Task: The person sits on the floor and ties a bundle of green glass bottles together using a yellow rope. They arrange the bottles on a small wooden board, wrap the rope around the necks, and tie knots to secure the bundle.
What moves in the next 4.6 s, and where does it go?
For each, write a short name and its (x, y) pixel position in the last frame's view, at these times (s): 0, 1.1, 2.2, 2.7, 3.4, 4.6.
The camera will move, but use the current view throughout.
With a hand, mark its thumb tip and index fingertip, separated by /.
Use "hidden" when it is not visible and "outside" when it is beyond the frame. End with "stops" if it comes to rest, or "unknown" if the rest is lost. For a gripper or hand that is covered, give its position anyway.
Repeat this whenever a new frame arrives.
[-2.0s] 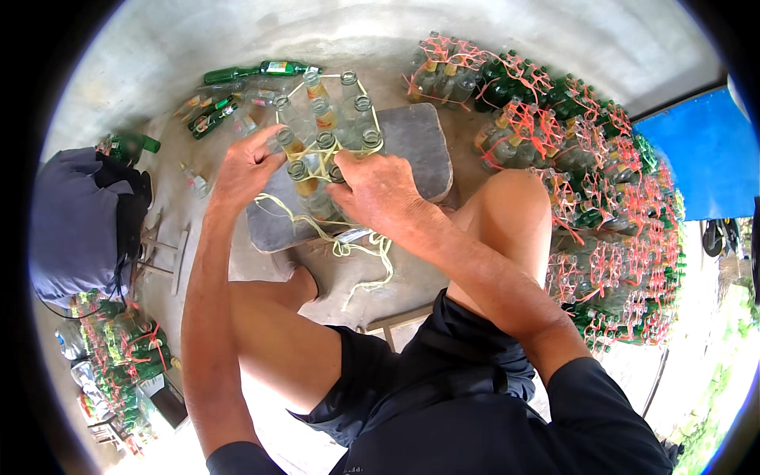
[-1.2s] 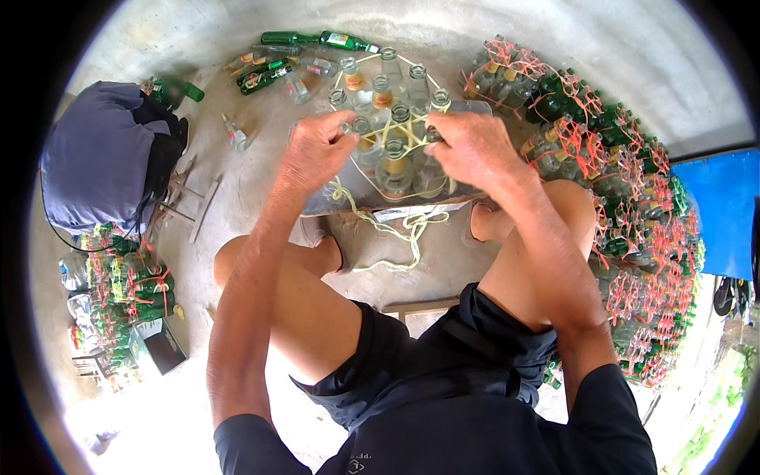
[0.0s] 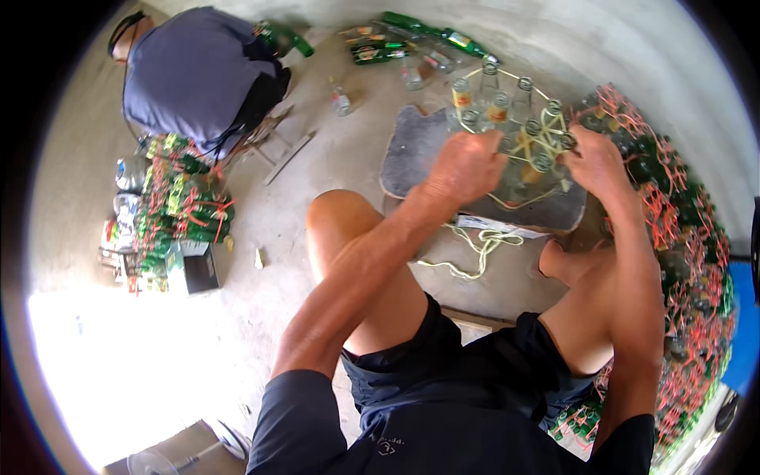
yellow rope: (481, 232) (479, 212) (462, 202) (468, 209) (474, 218) (490, 150)
left hand: (500, 156)/(494, 147) (503, 142)/(505, 142) (499, 126)/(486, 124) (488, 126)/(483, 126) (484, 135)/(479, 136) (491, 147)/(492, 147)
right hand: (570, 151)/(574, 139) (537, 162)/(538, 149) (539, 162)/(541, 152) (541, 168)/(523, 158) (542, 167)/(521, 155) (544, 128)/(528, 119)

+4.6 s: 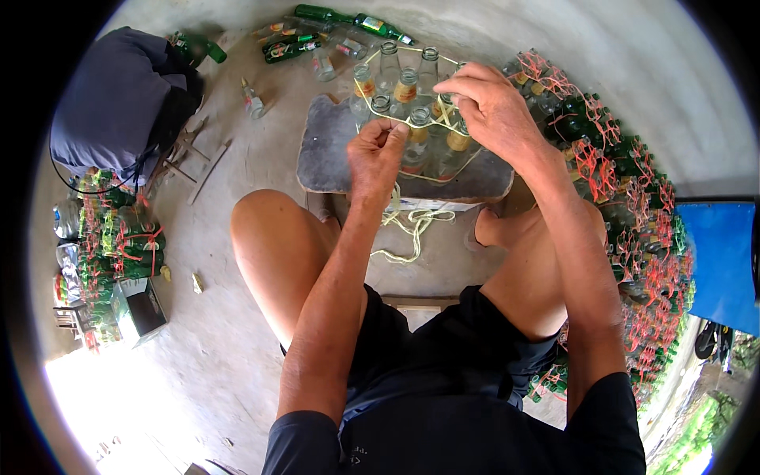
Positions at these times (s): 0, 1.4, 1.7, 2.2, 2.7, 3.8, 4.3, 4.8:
yellow rope: (404, 128) (408, 118) (409, 116) (412, 112) (411, 110) (409, 113) (404, 116) (401, 121)
right hand: (460, 97)/(441, 89) (434, 99)/(415, 107) (434, 90)/(429, 90) (431, 77)/(441, 71) (426, 59)/(430, 57) (418, 63)/(409, 66) (432, 85)/(423, 85) (394, 203)/(392, 204)

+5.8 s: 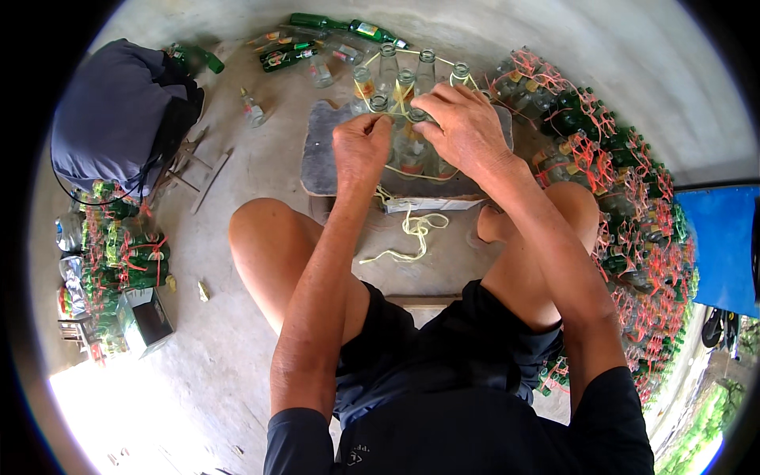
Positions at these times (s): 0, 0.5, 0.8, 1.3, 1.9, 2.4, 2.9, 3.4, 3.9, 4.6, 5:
bundle of clear glass bottles: (411, 109) (411, 109) (409, 109) (411, 108) (412, 109) (411, 106) (413, 107) (414, 110) (416, 111) (424, 112) (427, 111)
yellow rope: (394, 116) (382, 167) (380, 180) (374, 165) (364, 165) (365, 168) (361, 170) (371, 166) (372, 165) (422, 125) (427, 123)
left hand: (386, 120)/(387, 119) (375, 121)/(375, 124) (371, 114)/(364, 117) (375, 86)/(365, 86) (370, 91)/(366, 89) (361, 95)/(356, 95) (363, 103)/(362, 105) (363, 103)/(363, 104) (367, 110)/(371, 113) (405, 131)/(410, 137) (409, 129)/(415, 129)
right hand: (423, 126)/(420, 104) (419, 121)/(413, 100) (417, 122)/(413, 100) (418, 125)/(412, 107) (420, 125)/(415, 108) (418, 125)/(417, 108) (438, 128)/(443, 105) (446, 143)/(472, 143) (455, 128)/(475, 134) (481, 109)/(495, 109) (475, 114)/(493, 118)

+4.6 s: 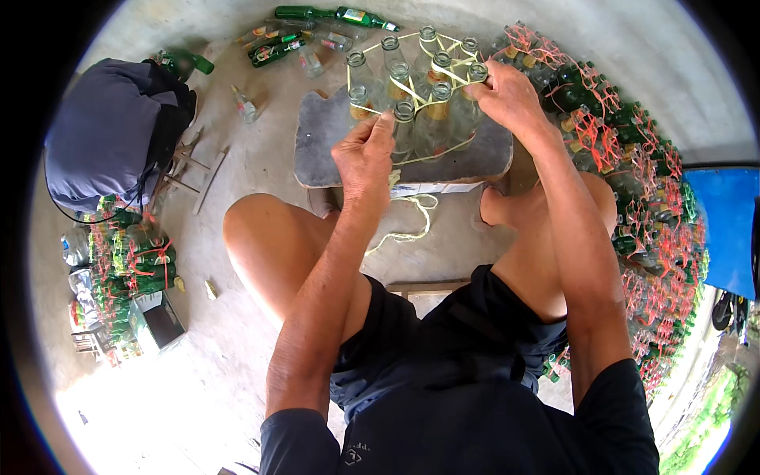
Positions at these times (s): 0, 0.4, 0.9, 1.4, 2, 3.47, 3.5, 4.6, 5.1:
bundle of clear glass bottles: (416, 95) (420, 93) (432, 92) (432, 95) (416, 96) (422, 103) (422, 102) (418, 95) (418, 95)
yellow rope: (410, 109) (415, 107) (441, 104) (436, 108) (423, 115) (413, 119) (412, 118) (421, 102) (421, 97)
left hand: (391, 117)/(398, 122) (396, 114)/(403, 114) (428, 124)/(435, 125) (427, 129)/(432, 119) (428, 127)/(430, 115) (404, 119)/(407, 132) (404, 118)/(407, 131) (411, 111)/(413, 120) (412, 110)/(417, 115)
right hand: (474, 88)/(488, 87) (468, 94)/(488, 97) (489, 80)/(497, 77) (495, 92)/(503, 87) (449, 94)/(440, 91) (435, 103)/(426, 114) (435, 102)/(425, 113) (454, 72)/(455, 67) (443, 63)/(444, 62)

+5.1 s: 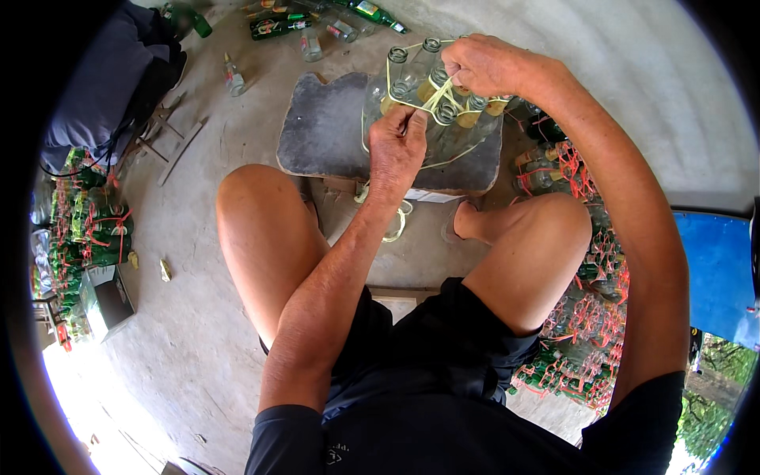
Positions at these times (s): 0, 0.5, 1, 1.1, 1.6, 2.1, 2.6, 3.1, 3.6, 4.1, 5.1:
yellow rope: (433, 102) (433, 99) (433, 100) (431, 100) (432, 101) (427, 105) (421, 107) (412, 106) (369, 177) (362, 152) (377, 153)
left hand: (423, 113)/(425, 119) (425, 111)/(430, 112) (425, 110)/(432, 113) (425, 110)/(431, 114) (424, 109)/(431, 119) (422, 111)/(430, 117) (412, 110)/(418, 111) (398, 109)/(401, 110) (373, 102)/(371, 101) (392, 64)/(385, 62) (375, 84)/(373, 82)
right hand: (463, 74)/(464, 74) (461, 69)/(463, 65) (460, 64)/(460, 60) (459, 63)/(458, 59) (450, 58)/(443, 63) (448, 59)/(436, 66) (445, 65)/(433, 64) (429, 112)/(437, 104) (424, 114)/(432, 109) (425, 115)/(432, 110) (433, 123)/(446, 102)

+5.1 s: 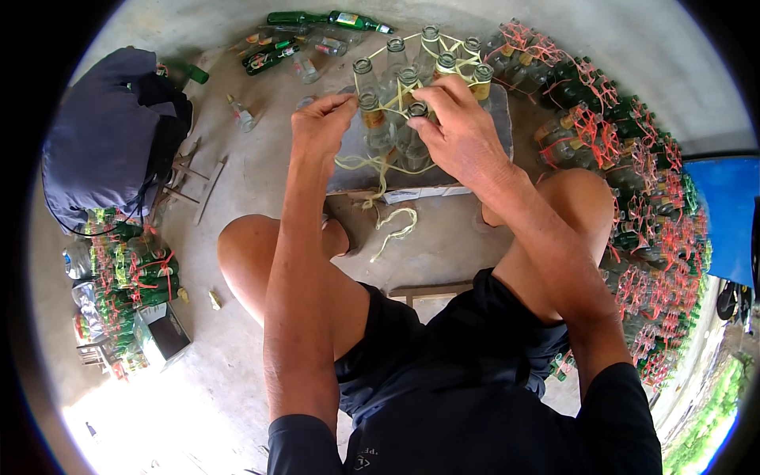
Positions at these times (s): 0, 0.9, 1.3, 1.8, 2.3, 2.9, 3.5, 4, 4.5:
yellow rope: (378, 164) (377, 176) (412, 125) (414, 129) (416, 129) (429, 122) (427, 122) (427, 124) (420, 122)
left hand: (356, 100)/(356, 97) (364, 116)/(366, 108) (393, 134)/(395, 122) (401, 138)/(402, 125) (406, 136)/(410, 120) (427, 136)/(427, 119) (424, 129)/(431, 122) (422, 129)/(424, 136) (421, 126)/(415, 149)
right hand: (417, 125)/(423, 101) (419, 129)/(440, 114) (449, 119)/(461, 101) (455, 116)/(472, 92) (448, 119)/(467, 110) (461, 109)/(472, 98) (455, 91)/(446, 89) (436, 113)/(426, 121) (442, 113)/(436, 123)

